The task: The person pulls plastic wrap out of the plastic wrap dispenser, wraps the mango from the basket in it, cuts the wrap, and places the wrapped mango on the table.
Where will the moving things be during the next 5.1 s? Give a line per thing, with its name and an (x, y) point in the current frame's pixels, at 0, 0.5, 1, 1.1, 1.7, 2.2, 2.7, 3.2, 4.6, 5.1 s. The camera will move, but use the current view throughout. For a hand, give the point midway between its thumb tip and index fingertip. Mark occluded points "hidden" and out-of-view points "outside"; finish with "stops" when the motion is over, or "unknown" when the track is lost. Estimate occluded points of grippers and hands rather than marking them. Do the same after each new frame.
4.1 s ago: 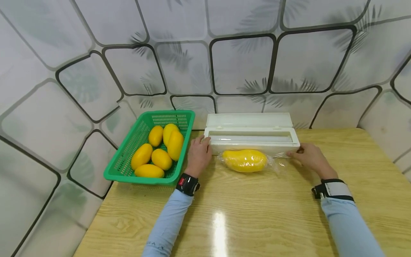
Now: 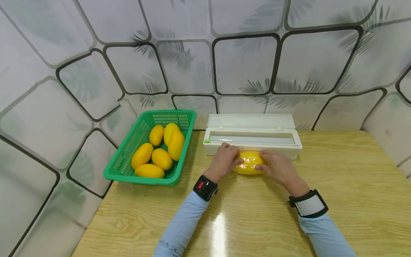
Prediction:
right hand: (258, 160) (258, 161) (253, 162) (253, 162) (255, 163) (255, 162) (254, 163) (252, 164) stops

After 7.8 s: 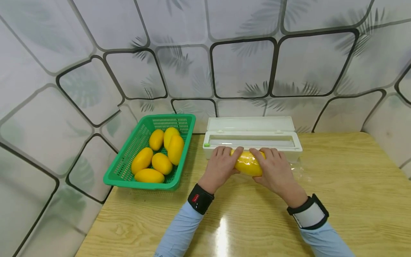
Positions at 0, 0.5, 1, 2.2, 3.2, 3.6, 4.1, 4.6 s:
left hand: (241, 161) (240, 159) (238, 155) (241, 149) (241, 147) (236, 145) stops

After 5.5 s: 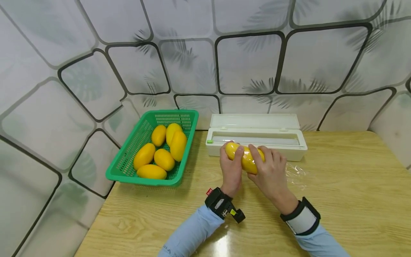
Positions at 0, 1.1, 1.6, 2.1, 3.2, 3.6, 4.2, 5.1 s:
left hand: (238, 144) (233, 141) (230, 144) (230, 145) (235, 142) (234, 141) (231, 141) (229, 139)
right hand: (248, 160) (244, 162) (241, 165) (241, 166) (244, 162) (249, 161) (249, 161) (253, 160)

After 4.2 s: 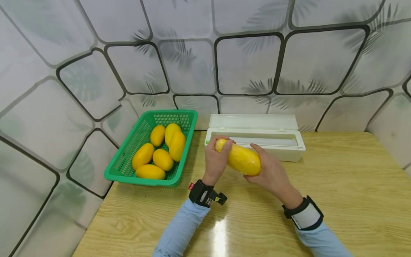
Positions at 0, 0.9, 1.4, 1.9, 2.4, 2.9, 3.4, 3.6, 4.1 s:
yellow mango in plastic wrap: (240, 158) (239, 157) (249, 149) (251, 154) (250, 158) (249, 158) (251, 157) stops
left hand: (230, 141) (228, 139) (233, 137) (243, 152) (246, 157) (245, 157) (247, 157) stops
right hand: (248, 161) (252, 160) (261, 156) (262, 157) (261, 160) (260, 159) (263, 156) (263, 157) (260, 150)

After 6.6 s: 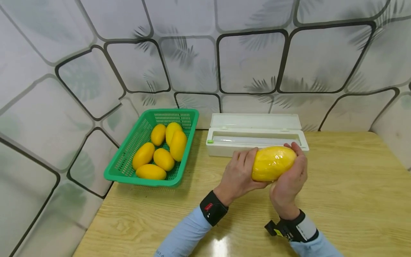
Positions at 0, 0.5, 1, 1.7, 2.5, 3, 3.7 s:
yellow mango in plastic wrap: (271, 163) (269, 160) (268, 160) (263, 157) (255, 162) (255, 164) (257, 167)
left hand: (263, 166) (262, 163) (261, 162) (246, 147) (237, 145) (237, 145) (233, 147)
right hand: (295, 147) (292, 144) (290, 145) (285, 145) (272, 146) (275, 151) (277, 153)

